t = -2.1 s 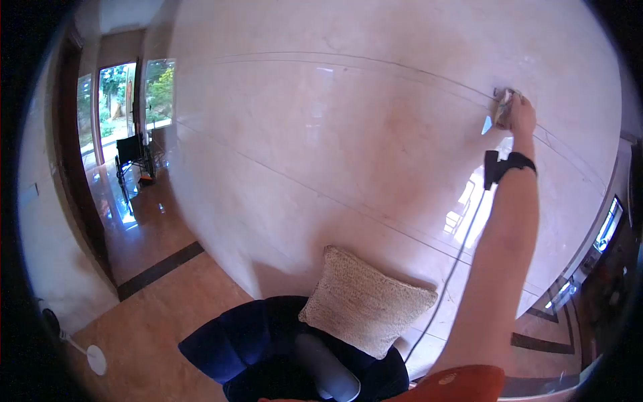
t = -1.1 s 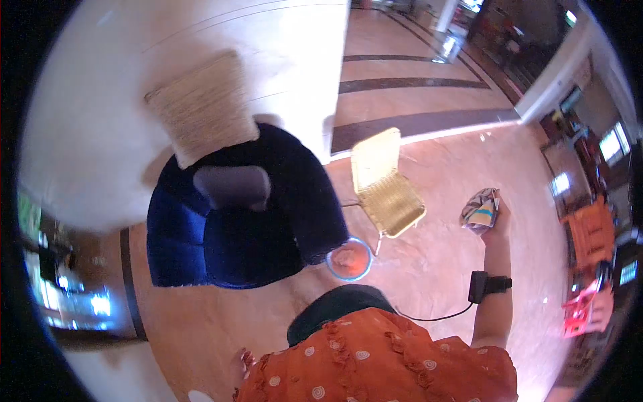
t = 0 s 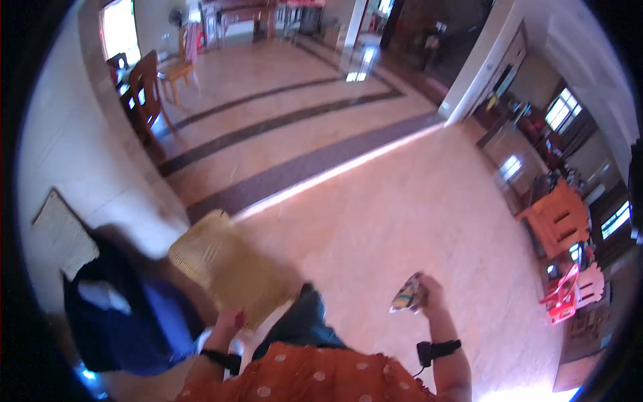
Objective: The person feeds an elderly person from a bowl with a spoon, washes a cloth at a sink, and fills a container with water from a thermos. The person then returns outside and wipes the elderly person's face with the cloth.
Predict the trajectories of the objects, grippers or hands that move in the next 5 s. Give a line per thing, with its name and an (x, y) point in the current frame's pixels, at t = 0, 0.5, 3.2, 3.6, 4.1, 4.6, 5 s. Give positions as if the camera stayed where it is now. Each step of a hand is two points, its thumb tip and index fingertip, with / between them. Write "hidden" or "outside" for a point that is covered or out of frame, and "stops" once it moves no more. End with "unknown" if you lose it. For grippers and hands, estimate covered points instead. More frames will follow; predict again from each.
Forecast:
striped multicolored cloth: (410, 293) (447, 210) hidden (382, 19) (383, 17) (377, 13) (374, 13)
left hand: (239, 304)/(242, 310) (302, 194)/(303, 198) (363, 20)/(363, 21) (377, 20)/(377, 22) (383, 19)/(383, 20) (377, 13)/(377, 13) (374, 11)/(374, 12)
right hand: (424, 274)/(415, 274) (459, 199)/(451, 200) (383, 20)/(383, 21) (384, 18)/(383, 19) (383, 15)/(383, 16) (383, 18)/(383, 19) (375, 14)/(374, 14)

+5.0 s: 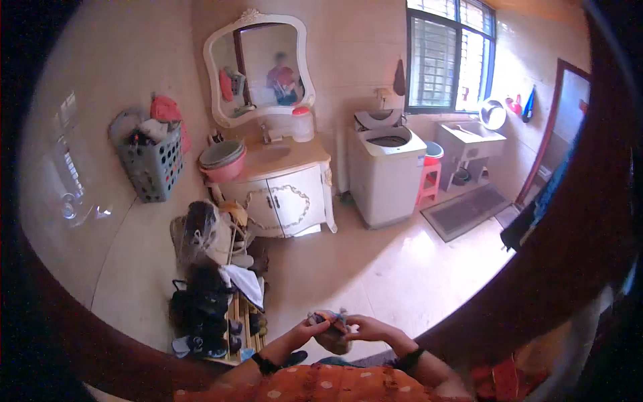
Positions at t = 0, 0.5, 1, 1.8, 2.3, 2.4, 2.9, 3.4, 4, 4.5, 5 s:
striped multicolored cloth: (332, 331) (398, 206) (461, 162) (485, 127) (481, 121) (478, 120) (474, 126) stops
left hand: (329, 322)/(336, 320) (387, 205)/(388, 206) (455, 159)/(457, 163) (483, 124)/(486, 126) (477, 118)/(479, 120) (475, 117)/(477, 119) (472, 123)/(472, 124) (471, 125)/(471, 126) stops
right hand: (344, 334)/(340, 320) (407, 201)/(406, 204) (466, 159)/(463, 160) (496, 138)/(495, 139) (476, 120)/(475, 121) (474, 119)/(474, 121) (473, 125)/(472, 127) stops

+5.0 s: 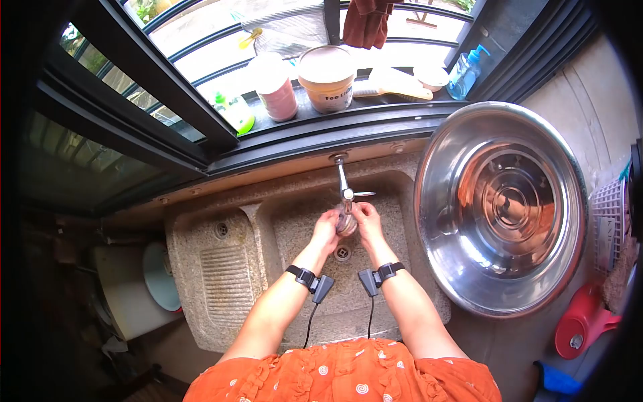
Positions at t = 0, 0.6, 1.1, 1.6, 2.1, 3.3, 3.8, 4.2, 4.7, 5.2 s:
striped multicolored cloth: (346, 222) (327, 238) (306, 264) (282, 292) (173, 390) outside outside outside hidden hidden
left hand: (335, 207)/(343, 207) (346, 254)/(343, 255) (322, 283)/(321, 280) (278, 315)/(271, 304) (177, 399)/(182, 393) outside outside outside unknown
right hand: (347, 207)/(346, 203) (320, 213)/(319, 219) (303, 253)/(308, 259) (304, 238)/(304, 218) (245, 282)/(257, 248) (128, 397)/(129, 397) outside outside unknown

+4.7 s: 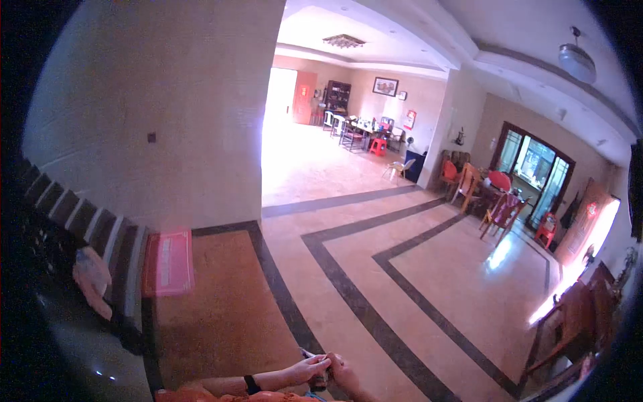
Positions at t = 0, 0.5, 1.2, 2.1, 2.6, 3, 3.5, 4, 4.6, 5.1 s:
striped multicolored cloth: (318, 374) (295, 220) (317, 165) (342, 141) (356, 139) (367, 134) (374, 131) (385, 130) stops
left hand: (327, 359)/(337, 361) (298, 212)/(299, 218) (314, 159)/(315, 161) (340, 138)/(340, 139) (356, 138)/(356, 139) (364, 131)/(365, 132) (374, 130)/(374, 131) (385, 129)/(385, 130) stops
right hand: (330, 351)/(319, 351) (352, 248)/(353, 249) (359, 174)/(359, 176) (371, 154)/(372, 157) (383, 157)/(385, 159) (380, 144)/(381, 145) (384, 137)/(384, 138) (384, 129)/(384, 130) stops

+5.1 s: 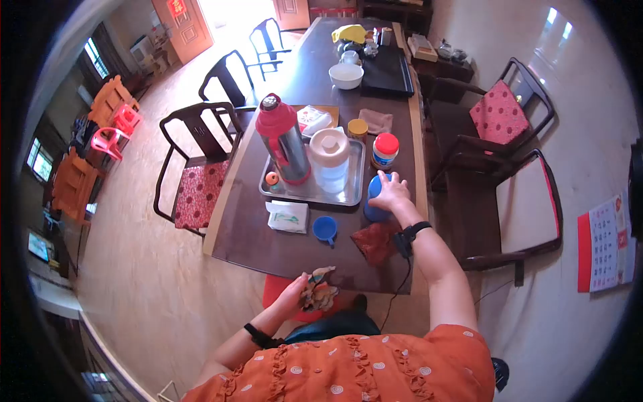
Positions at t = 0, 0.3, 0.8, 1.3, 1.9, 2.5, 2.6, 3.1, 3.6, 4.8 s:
striped multicolored cloth: (320, 291) (349, 278) (302, 305) (250, 319) (262, 306) (286, 303) (286, 307) (290, 306) (299, 285) hidden
large blue mug: (378, 201) (375, 209) (309, 270) (272, 288) (263, 272) (296, 261) (297, 262) (309, 257) (311, 240) (186, 344)
round blue mug lid: (384, 186) (389, 188) (348, 218) (354, 226) stops
clear plastic pitcher with pale lid: (330, 161) (330, 161) (330, 161) (330, 161) (339, 156) (324, 227) (322, 240) (328, 242) (348, 212) (327, 168)
left hand: (309, 274)/(322, 277) (343, 255)/(345, 252) (266, 271)/(311, 266) (219, 294)/(251, 278) (223, 282)/(251, 270) (249, 274)/(281, 263) (250, 275)/(282, 264) (258, 271)/(294, 259) (263, 249)/(298, 238) (149, 338)/(153, 325)
right hand: (373, 202)/(385, 169) (380, 208)/(386, 170) (345, 214)/(347, 197) (355, 204)/(370, 193) (346, 150)/(347, 161) (325, 225)/(360, 220) (313, 246)/(357, 233) (311, 261)/(367, 239) (359, 201)/(388, 205) (318, 227)/(327, 219)

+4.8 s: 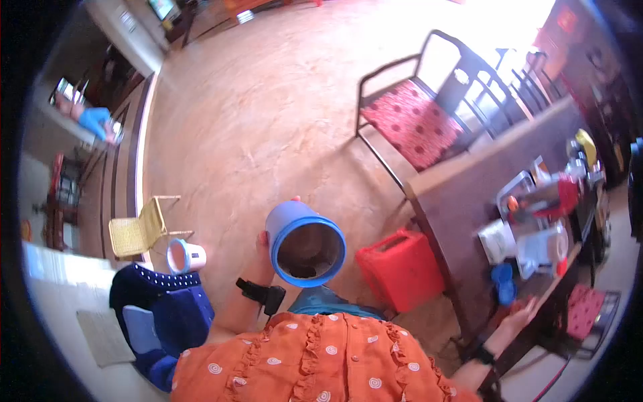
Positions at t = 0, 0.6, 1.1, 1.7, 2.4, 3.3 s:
striped multicolored cloth: hidden hidden (291, 26) outside outside hidden
large blue mug: (304, 244) (294, 73) (294, 16) outside outside outside
right hand: (533, 294)/(534, 291) (383, 124)/(383, 124) (340, 30)/(340, 33) (374, 6)/(376, 10) outside outside

